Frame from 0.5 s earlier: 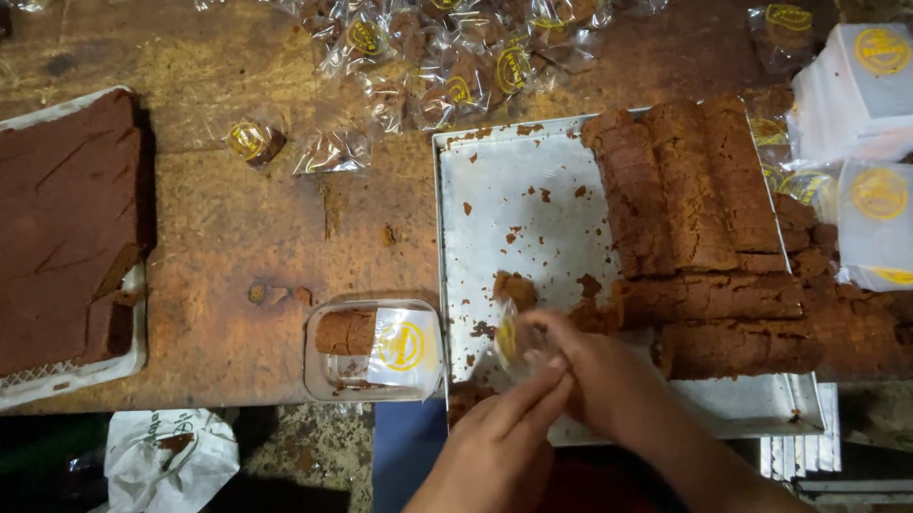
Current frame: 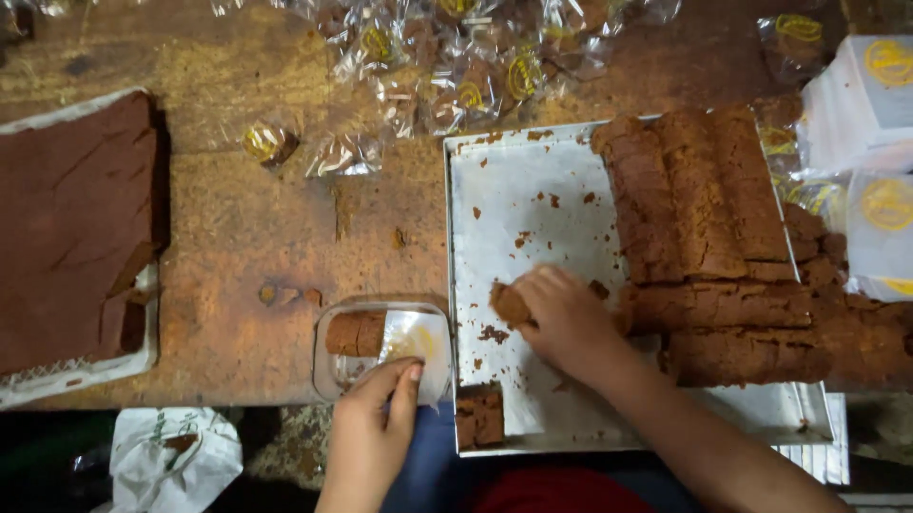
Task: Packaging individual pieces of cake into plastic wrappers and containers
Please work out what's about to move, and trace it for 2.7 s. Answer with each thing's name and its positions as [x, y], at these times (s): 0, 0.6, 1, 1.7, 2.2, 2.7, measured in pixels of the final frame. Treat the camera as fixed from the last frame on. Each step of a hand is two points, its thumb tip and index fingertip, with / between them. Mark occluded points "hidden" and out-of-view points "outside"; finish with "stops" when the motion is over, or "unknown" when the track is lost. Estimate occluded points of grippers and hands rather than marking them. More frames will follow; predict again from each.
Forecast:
small brown cake slice: [509, 302] [501, 344] [531, 232] hidden hidden hidden
clear wrapper with yellow logo: [415, 342] [476, 326] [546, 243] hidden hidden hidden
brown cake roll piece: [595, 331] [595, 331] [595, 331] [513, 343] [493, 365] [498, 370]
clear wrapper with yellow logo: hidden [408, 349] [411, 350] [465, 346] [483, 344] [484, 332]
left hand: [418, 379]/[422, 376] [494, 408]/[514, 356] [422, 394]/[434, 371] [456, 394]/[471, 334] [481, 387]/[480, 325] [479, 395]/[496, 336]
right hand: [520, 328]/[516, 287] [500, 376]/[494, 320] [594, 313]/[580, 254] [532, 381]/[565, 341] [502, 402]/[495, 385] [515, 386]/[520, 355]

